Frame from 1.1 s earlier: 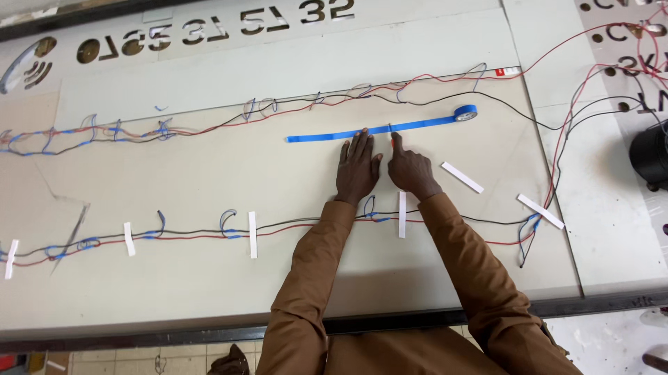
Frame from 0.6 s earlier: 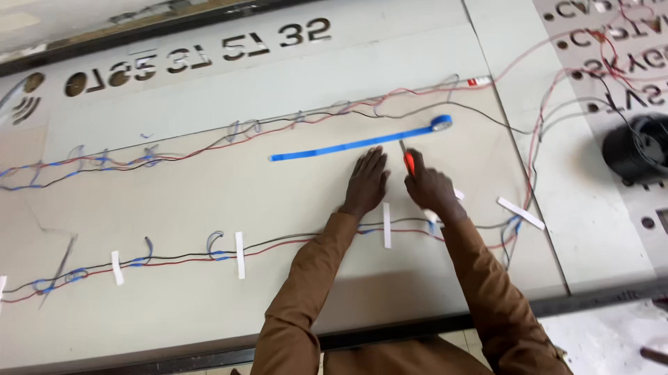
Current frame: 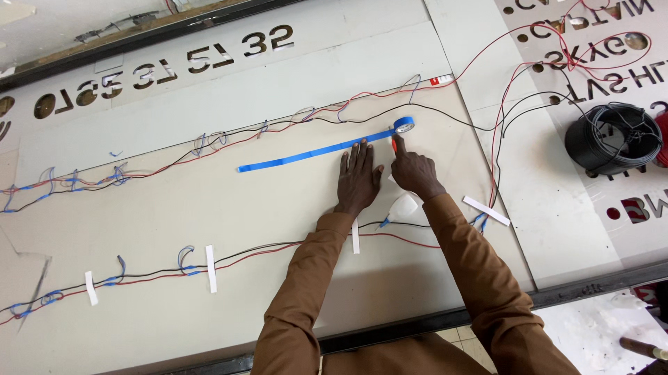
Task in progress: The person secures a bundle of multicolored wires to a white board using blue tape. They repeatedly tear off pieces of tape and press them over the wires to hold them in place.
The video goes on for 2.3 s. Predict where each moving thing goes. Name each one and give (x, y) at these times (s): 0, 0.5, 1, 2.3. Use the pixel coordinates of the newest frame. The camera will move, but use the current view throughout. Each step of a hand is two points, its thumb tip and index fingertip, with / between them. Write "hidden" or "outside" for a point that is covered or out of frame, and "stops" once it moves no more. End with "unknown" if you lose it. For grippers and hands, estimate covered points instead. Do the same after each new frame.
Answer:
orange utility knife: (396, 147) (375, 175) (313, 199) (319, 201)
short piece of blue tape: (260, 166) (260, 166) (261, 167) (368, 151)
left hand: (389, 164)/(374, 143) (352, 152)/(351, 145) (255, 166)/(246, 161) (360, 135)/(351, 118)
right hand: (396, 165)/(392, 139) (382, 192)/(367, 165) (318, 218)/(298, 197) (367, 143)/(363, 141)

